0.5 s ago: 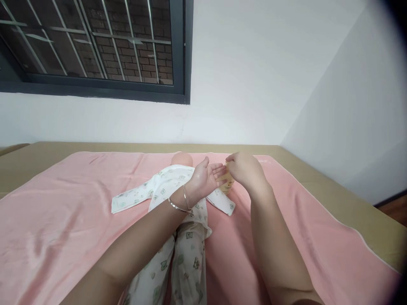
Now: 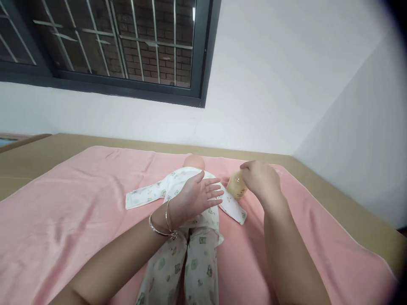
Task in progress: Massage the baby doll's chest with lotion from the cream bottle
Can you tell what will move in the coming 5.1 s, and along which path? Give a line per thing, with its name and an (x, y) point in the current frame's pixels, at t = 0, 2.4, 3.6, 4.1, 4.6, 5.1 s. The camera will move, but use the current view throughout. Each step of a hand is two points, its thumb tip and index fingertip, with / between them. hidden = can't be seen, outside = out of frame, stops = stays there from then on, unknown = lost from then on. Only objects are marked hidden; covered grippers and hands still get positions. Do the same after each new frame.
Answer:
left hand: (205, 171)/(220, 180) (175, 158)/(193, 160) (179, 171)/(186, 170) (185, 176)/(189, 172) (188, 179)/(188, 174) (189, 184)/(190, 178)
right hand: (248, 174)/(241, 169) (183, 195)/(182, 172) (190, 188)/(196, 176) (191, 182)/(194, 172) (194, 181)/(195, 178) (194, 186)/(196, 176)

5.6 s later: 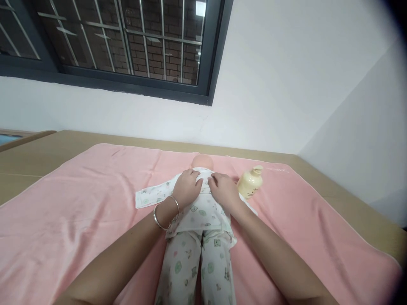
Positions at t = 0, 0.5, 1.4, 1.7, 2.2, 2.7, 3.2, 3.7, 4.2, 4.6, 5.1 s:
right hand: (211, 177)/(211, 180) (205, 189)/(202, 178) (203, 191)/(199, 177) (206, 181)/(204, 171) (206, 181)/(206, 172) (206, 181)/(207, 171) (208, 183)/(207, 174) (202, 191)/(197, 175) (204, 182)/(207, 171) (208, 180)/(212, 173) (201, 187)/(202, 172)

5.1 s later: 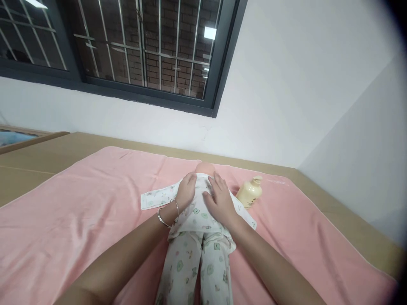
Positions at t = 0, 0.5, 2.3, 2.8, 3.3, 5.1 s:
right hand: (203, 193)/(205, 179) (203, 199)/(202, 183) (247, 181)/(248, 180) (251, 182)/(251, 180) (254, 184)/(252, 179) (200, 233)/(193, 205)

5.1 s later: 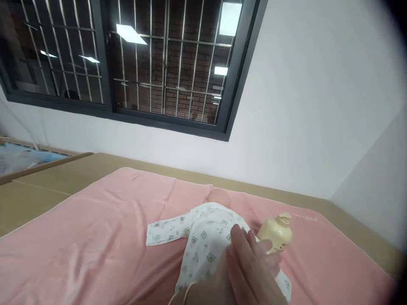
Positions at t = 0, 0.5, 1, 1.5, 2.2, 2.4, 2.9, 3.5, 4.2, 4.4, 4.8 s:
baby doll in white patterned pajamas: (211, 252) (211, 252) (211, 252) (215, 256) (218, 261) (215, 265) (216, 266) (216, 261) stops
left hand: (238, 231)/(256, 239) (223, 204)/(250, 217) (233, 218)/(248, 221) (221, 205)/(225, 210) (216, 210)/(219, 208) (209, 209)/(209, 198) (215, 218)/(220, 212) (219, 217)/(218, 210) (219, 215)/(216, 206) (220, 216)/(217, 206) (218, 216)/(217, 210)
right hand: (221, 298)/(213, 255) (221, 272)/(215, 257) (235, 250)/(237, 219) (218, 229)/(211, 208) (222, 220)/(224, 207) (214, 241)/(212, 217) (222, 228)/(225, 213) (225, 221)/(226, 211) (228, 216)/(228, 211) (228, 216)/(229, 209) (227, 220)/(223, 215)

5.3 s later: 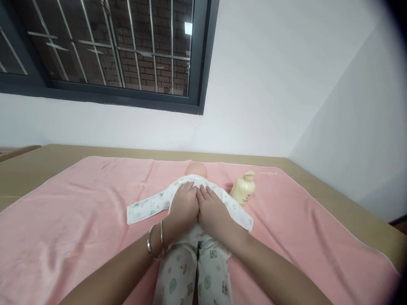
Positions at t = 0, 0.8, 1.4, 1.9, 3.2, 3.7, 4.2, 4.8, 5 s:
left hand: (196, 192)/(201, 192) (196, 190)/(193, 180) (196, 189)/(194, 180) (188, 179)/(187, 170) (195, 188)/(198, 185) (193, 189)/(192, 184) (195, 188)/(196, 181) (195, 190)/(185, 181) (195, 191)/(185, 181)
right hand: (199, 204)/(195, 188) (203, 188)/(204, 180) (198, 235)/(198, 226) unknown

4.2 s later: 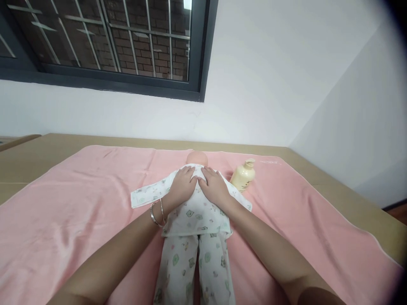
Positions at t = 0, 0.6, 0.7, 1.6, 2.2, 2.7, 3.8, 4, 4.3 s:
left hand: (195, 176)/(196, 169) (195, 178)/(186, 169) (195, 178)/(185, 169) (194, 182)/(196, 174) (192, 176)/(192, 168) (195, 178)/(200, 176) (195, 175)/(192, 167) (190, 174)/(187, 163) (188, 175)/(184, 161)
right hand: (200, 178)/(200, 169) (200, 178)/(205, 169) (200, 178)/(204, 169) (200, 182)/(197, 173) (201, 176)/(202, 168) (200, 183)/(195, 179) (202, 174)/(203, 167) (204, 172)/(205, 163) (196, 181)/(194, 172)

